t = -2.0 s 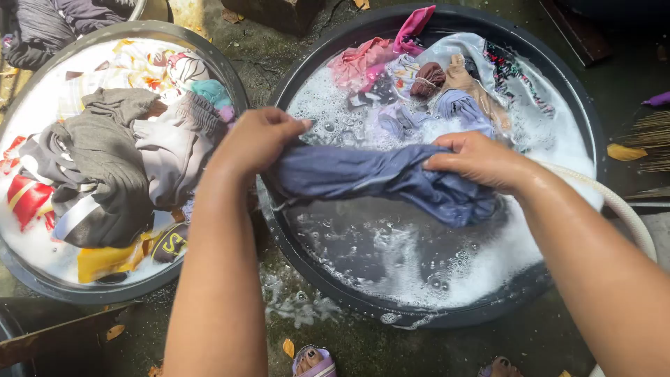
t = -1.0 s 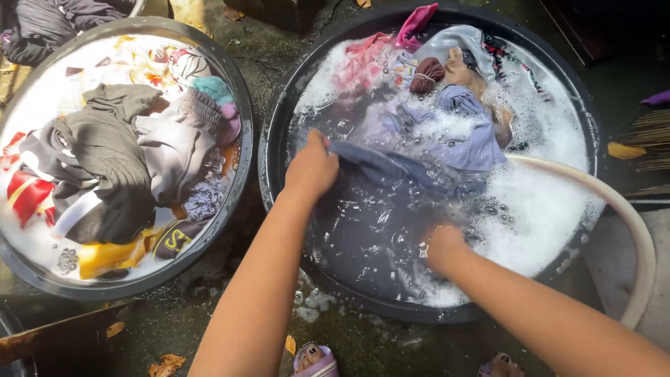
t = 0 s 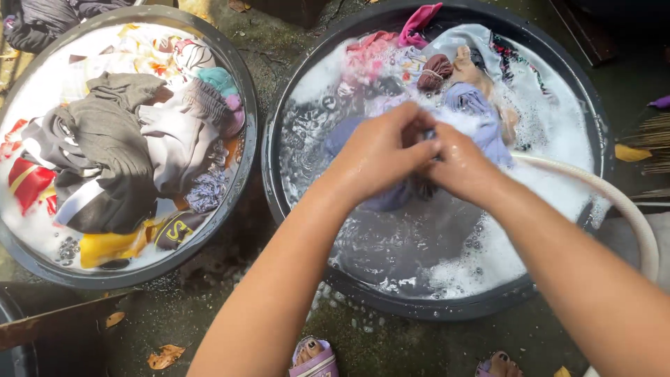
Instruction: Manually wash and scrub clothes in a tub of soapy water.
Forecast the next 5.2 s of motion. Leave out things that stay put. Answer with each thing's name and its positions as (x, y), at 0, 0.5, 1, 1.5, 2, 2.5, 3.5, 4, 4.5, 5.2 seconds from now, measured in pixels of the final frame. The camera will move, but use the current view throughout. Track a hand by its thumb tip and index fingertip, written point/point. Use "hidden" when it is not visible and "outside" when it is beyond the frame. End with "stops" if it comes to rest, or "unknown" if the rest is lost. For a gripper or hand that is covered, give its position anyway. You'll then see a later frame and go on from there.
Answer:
dark blue garment: (385, 183) (444, 107) (391, 126) (387, 143) (400, 169) (400, 201) (204, 185) stops
lilac patterned underwear: (385, 106) (385, 106) (385, 106) (385, 106) (385, 106) (385, 106) (372, 146) (382, 161) (398, 154) (382, 162)
left hand: (435, 148)/(430, 128) (403, 177)/(381, 121) (417, 145)/(360, 75) (375, 133)/(371, 123) (435, 209)/(436, 203) (457, 276)/(461, 273) (303, 159)/(309, 141) (378, 200)/(359, 161) (392, 171)/(381, 162) (399, 136)/(374, 133)
right hand: (409, 167)/(409, 135) (499, 78)/(464, 85) (484, 111)/(406, 110) (445, 111)/(427, 107) (413, 145)/(396, 156) (386, 212)/(385, 213) (386, 190)/(370, 165) (397, 190)/(394, 164) (401, 184)/(408, 166) (387, 174)/(378, 158)

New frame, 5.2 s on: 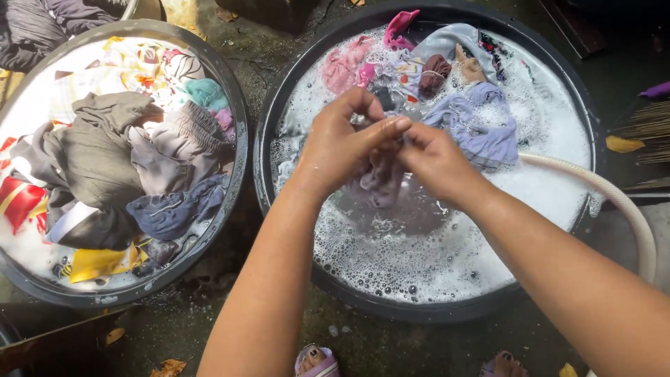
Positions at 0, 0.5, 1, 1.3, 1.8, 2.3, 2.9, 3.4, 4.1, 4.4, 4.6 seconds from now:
lilac patterned underwear: (381, 170) (392, 160) (375, 172) (388, 202) (375, 187) (394, 186) (376, 94) (449, 120) (432, 149) (421, 168) (409, 198)
left hand: (399, 125)/(371, 123) (387, 129)/(372, 108) (337, 204)/(328, 181) (359, 224)/(353, 204) (307, 169)/(317, 159) (390, 187)/(383, 132) (366, 90)/(336, 63) (398, 155)/(406, 129) (424, 164)/(409, 160) (439, 214)/(442, 199) (442, 248)/(450, 236)
right hand: (389, 166)/(377, 148) (410, 170)/(400, 159) (418, 186)/(410, 163) (428, 211)/(420, 195) (439, 211)/(426, 140) (400, 179)/(400, 162) (434, 100)/(409, 97) (497, 76)/(465, 76) (431, 125)/(414, 129) (409, 170)/(399, 170) (400, 199)/(398, 209)

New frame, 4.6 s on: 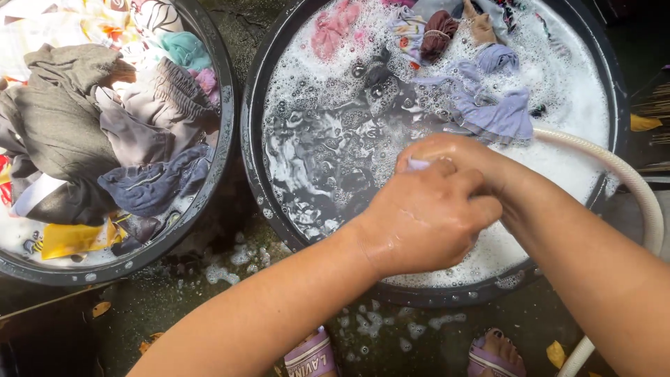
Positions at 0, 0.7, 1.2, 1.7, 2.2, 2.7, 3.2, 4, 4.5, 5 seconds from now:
lilac patterned underwear: (424, 168) outside (62, 67) stops
light periwinkle-blue underwear: (490, 96) (490, 96) (511, 83) (448, 128) hidden hidden hidden (363, 131) hidden (390, 140)
left hand: (466, 230)/(478, 218) outside (224, 64)/(202, 33) (376, 168)/(382, 134) (414, 141)/(397, 121) outside (231, 5)/(248, 28) (329, 141)/(321, 131) (472, 87)/(433, 95) (341, 176)/(329, 119)
right hand: (413, 168)/(409, 179) (429, 118)/(421, 104) (452, 138)/(457, 123) (389, 213)/(376, 205) (534, 14)/outside outside outside (382, 154)/(384, 153) (372, 125)/(372, 101) (432, 160)/(419, 121)

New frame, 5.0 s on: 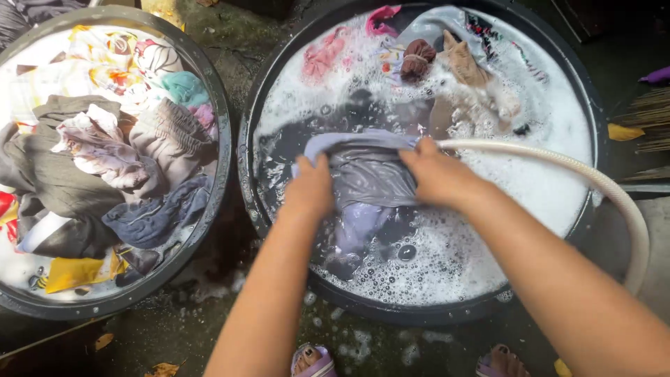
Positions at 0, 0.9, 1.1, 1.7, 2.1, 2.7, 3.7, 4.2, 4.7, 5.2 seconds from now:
light periwinkle-blue underwear: (364, 178) (355, 133) (301, 75) (370, 112) (415, 75) (381, 181) (405, 103) (379, 129) (404, 194) (337, 174)
left hand: (334, 211)/(321, 159) (278, 97)/(295, 65) (157, 13)/outside (371, 190)/(342, 93) (359, 114)/(351, 83) (369, 205)/(370, 158) (393, 127)/(355, 74) (351, 110)/(354, 102) (428, 193)/(429, 159) (358, 148)/(367, 136)
right hand: (419, 190)/(403, 155) (466, 80)/(431, 46) outside (383, 100)/(377, 92) outside (398, 200)/(390, 170) (517, 46)/(423, 53) (437, 82)/(398, 85) (399, 120)/(375, 133) (394, 147)/(359, 167)

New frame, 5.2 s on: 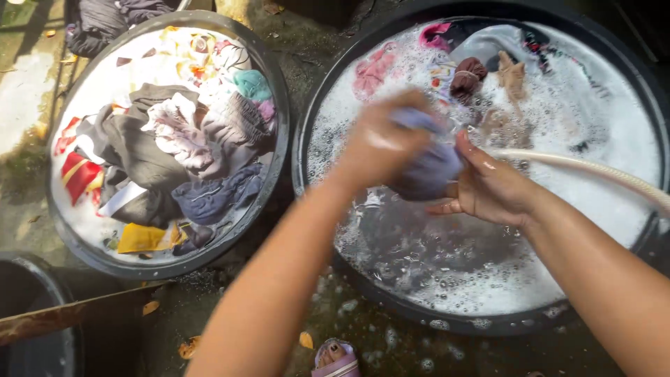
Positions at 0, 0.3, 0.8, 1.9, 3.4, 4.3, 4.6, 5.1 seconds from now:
light periwinkle-blue underwear: (426, 159) (162, 79) (199, 75) stops
charcoal black garment: (424, 67) (424, 67) (409, 102) (464, 153) (413, 178) (422, 163) (451, 150) (616, 25)
left hand: (425, 135)/(435, 122) (136, 98)/(99, 89) (268, 101)/(254, 80) (429, 157)/(417, 107) (381, 201)/(378, 168) (305, 107)/(317, 79) (395, 104)/(423, 88) (458, 156)/(427, 93)
right hand: (461, 136)/(416, 155) (445, 155)/(449, 143) (406, 123)/(396, 107) (458, 128)/(453, 125) (461, 174)/(452, 141) (509, 174)/(493, 116) (455, 150)/(460, 63) outside

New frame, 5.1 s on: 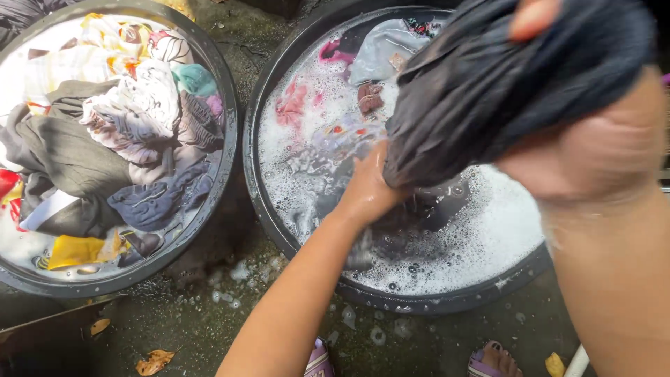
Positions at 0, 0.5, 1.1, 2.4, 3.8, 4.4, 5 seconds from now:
charcoal black garment: (497, 89) (406, 161) (402, 165) (451, 127) (280, 111) (145, 134) (145, 134)
pale garment with red-orange print: (343, 136) (343, 136) (343, 136) (343, 136) (343, 136) (345, 191) (370, 175)
left hand: (416, 188)/(388, 133) (397, 169)/(400, 129) (409, 209)/(399, 145) (377, 122)/(414, 122) (220, 97)/(231, 90) (218, 139)/(171, 120) (363, 142)/(373, 151)
right hand: (558, 22)/(508, 45) (408, 194)/(398, 121) (408, 175)/(404, 142) (505, 109)/(477, 60) (400, 160)/(384, 138) (356, 190)/(361, 164) (374, 162)/(372, 148)

